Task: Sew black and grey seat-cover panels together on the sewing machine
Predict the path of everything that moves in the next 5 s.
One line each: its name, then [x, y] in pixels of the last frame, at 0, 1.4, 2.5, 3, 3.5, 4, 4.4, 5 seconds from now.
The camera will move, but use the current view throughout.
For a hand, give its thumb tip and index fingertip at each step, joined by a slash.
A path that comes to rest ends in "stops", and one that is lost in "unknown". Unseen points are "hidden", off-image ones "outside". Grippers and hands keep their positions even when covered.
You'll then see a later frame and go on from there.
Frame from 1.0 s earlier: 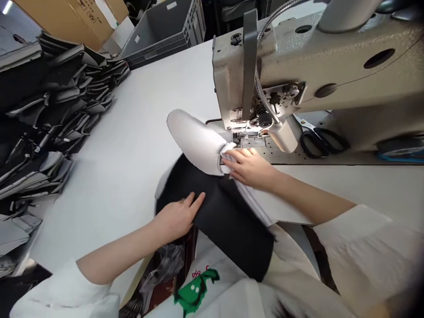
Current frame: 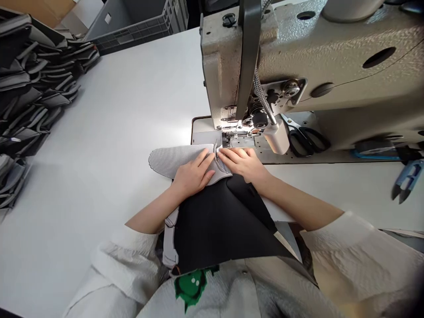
black panel with rounded grey flap: [212, 208] [215, 198] [224, 191] [220, 174] [218, 176] [217, 174] [216, 160] [212, 158]
left hand: [213, 170]/[212, 156] [217, 166]/[217, 151] [222, 166]/[226, 154] [219, 152]/[222, 150] [213, 163]/[227, 154] [216, 159]/[227, 151] [213, 144]/[224, 140] [210, 145]/[222, 143]
right hand: [228, 166]/[219, 153] [229, 170]/[219, 160] [236, 159]/[229, 150] [235, 151]/[228, 143] [237, 149]/[235, 151] [234, 154]/[225, 149] [233, 152]/[226, 144] [234, 155]/[229, 145]

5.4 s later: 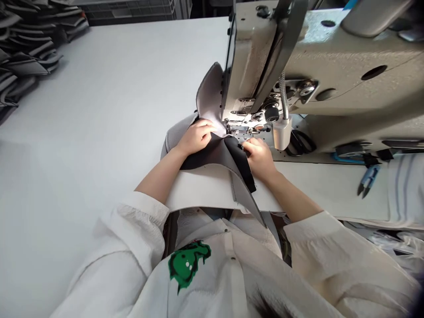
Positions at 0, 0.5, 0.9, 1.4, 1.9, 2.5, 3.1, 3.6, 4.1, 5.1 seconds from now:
black panel with rounded grey flap: [213, 148] [204, 189] [202, 190] [200, 189] [199, 192] [202, 195] [201, 194] [167, 178] [142, 166] [122, 173]
black-handled scissors: [301, 141] [301, 141] [294, 142] [275, 169] [241, 173] [291, 173] [257, 176] hidden hidden hidden
left hand: [207, 132]/[217, 132] [193, 188]/[198, 168] [223, 171]/[220, 160] [219, 153]/[216, 155] [220, 153]/[218, 155] [217, 146]/[213, 149] [215, 145]/[212, 150] unknown
right hand: [238, 151]/[238, 153] [243, 153]/[242, 153] [285, 147]/[285, 137] [280, 174]/[273, 157] [242, 172]/[237, 167] [287, 172]/[286, 158] [257, 171]/[251, 165] [249, 179]/[238, 162] [149, 196]/[143, 204] [124, 153]/[115, 145]

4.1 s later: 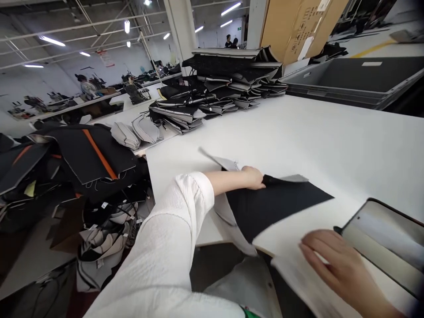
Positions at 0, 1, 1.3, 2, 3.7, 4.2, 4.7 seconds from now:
black panel with rounded grey flap: [268, 201] [251, 192] [252, 186] [277, 240] outside outside outside
black quilted panel with orange stripe: [176, 111] [183, 107] [191, 114] [239, 153] hidden hidden hidden
left hand: [265, 190]/[258, 183] [197, 124]/[194, 124] unknown
right hand: [289, 242]/[276, 240] [264, 182]/[260, 172] [269, 178]/[267, 169] [302, 236]/[299, 223] [328, 293]/[314, 283] outside outside

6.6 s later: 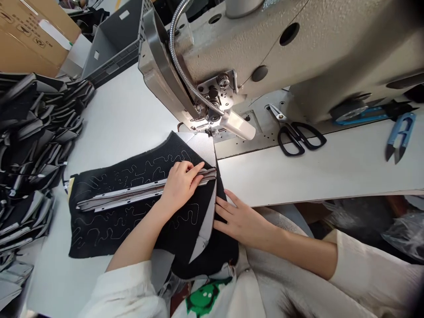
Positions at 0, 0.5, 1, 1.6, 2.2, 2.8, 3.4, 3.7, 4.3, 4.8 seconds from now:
black panel with rounded grey flap: [220, 249] [224, 233] [212, 208] [204, 202] [202, 200] [205, 203] [205, 202] [204, 204] [203, 190] [205, 188]
black quilted panel with orange stripe: [146, 194] [149, 183] [148, 170] [140, 172] [138, 171] [141, 171] [150, 163] [152, 165] [146, 157] [141, 158]
left hand: [202, 174]/[203, 162] [204, 156]/[211, 154] [203, 143]/[211, 139] [208, 151]/[210, 139] [208, 148]/[213, 141] [209, 147]/[207, 137] [207, 171]/[206, 147] [204, 164]/[209, 145] [206, 156]/[209, 138] [205, 155]/[211, 141]
right hand: [220, 223]/[210, 217] [227, 213]/[219, 210] [224, 194]/[213, 190] [223, 166]/[215, 170] [221, 141]/[215, 140] [218, 145]/[212, 139] [226, 181]/[217, 184] [216, 186]/[209, 188] [221, 166]/[211, 167] [220, 143]/[211, 139]

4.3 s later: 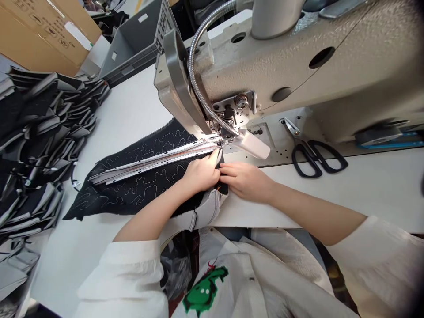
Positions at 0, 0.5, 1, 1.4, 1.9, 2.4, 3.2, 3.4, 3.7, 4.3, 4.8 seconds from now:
black panel with rounded grey flap: [207, 203] [209, 201] [207, 203] [207, 201] [211, 193] [207, 198] [219, 165] [222, 160] [218, 163] [218, 156] [155, 101]
black quilted panel with orange stripe: [152, 165] [147, 165] [148, 166] [152, 166] [152, 166] [156, 162] [150, 154] [149, 155] [149, 150] [143, 165] [149, 175]
left hand: [213, 167]/[217, 148] [212, 166]/[219, 152] [213, 171]/[218, 151] [207, 172]/[217, 154] [212, 180]/[218, 154] [207, 175]/[217, 159] [208, 165]/[220, 152] [210, 159]/[219, 149] [202, 161]/[215, 154] [204, 163]/[213, 153] [200, 165]/[215, 159]
right hand: [227, 180]/[217, 179] [228, 156]/[219, 149] [228, 157]/[220, 150] [226, 200]/[214, 203] [225, 208]/[214, 198] [217, 226]/[205, 204] [206, 204]/[207, 171] [202, 199]/[206, 167] [210, 201]/[207, 173] [207, 184]/[205, 170] [199, 197]/[199, 175]

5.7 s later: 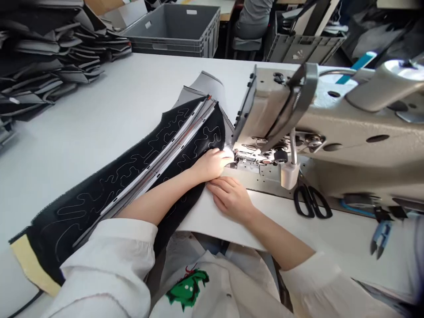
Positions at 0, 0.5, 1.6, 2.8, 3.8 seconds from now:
black panel with rounded grey flap: [205, 90] [204, 91] [204, 132] [201, 144] [177, 119]
black quilted panel with orange stripe: [136, 181] [129, 190] [162, 188] [80, 214] [82, 189]
left hand: [221, 163]/[233, 161] [228, 156]/[230, 157] unknown
right hand: [215, 192]/[206, 187] [216, 194]/[206, 189] [216, 191]/[210, 194] [177, 189]/[176, 169] [148, 144]/[154, 135]

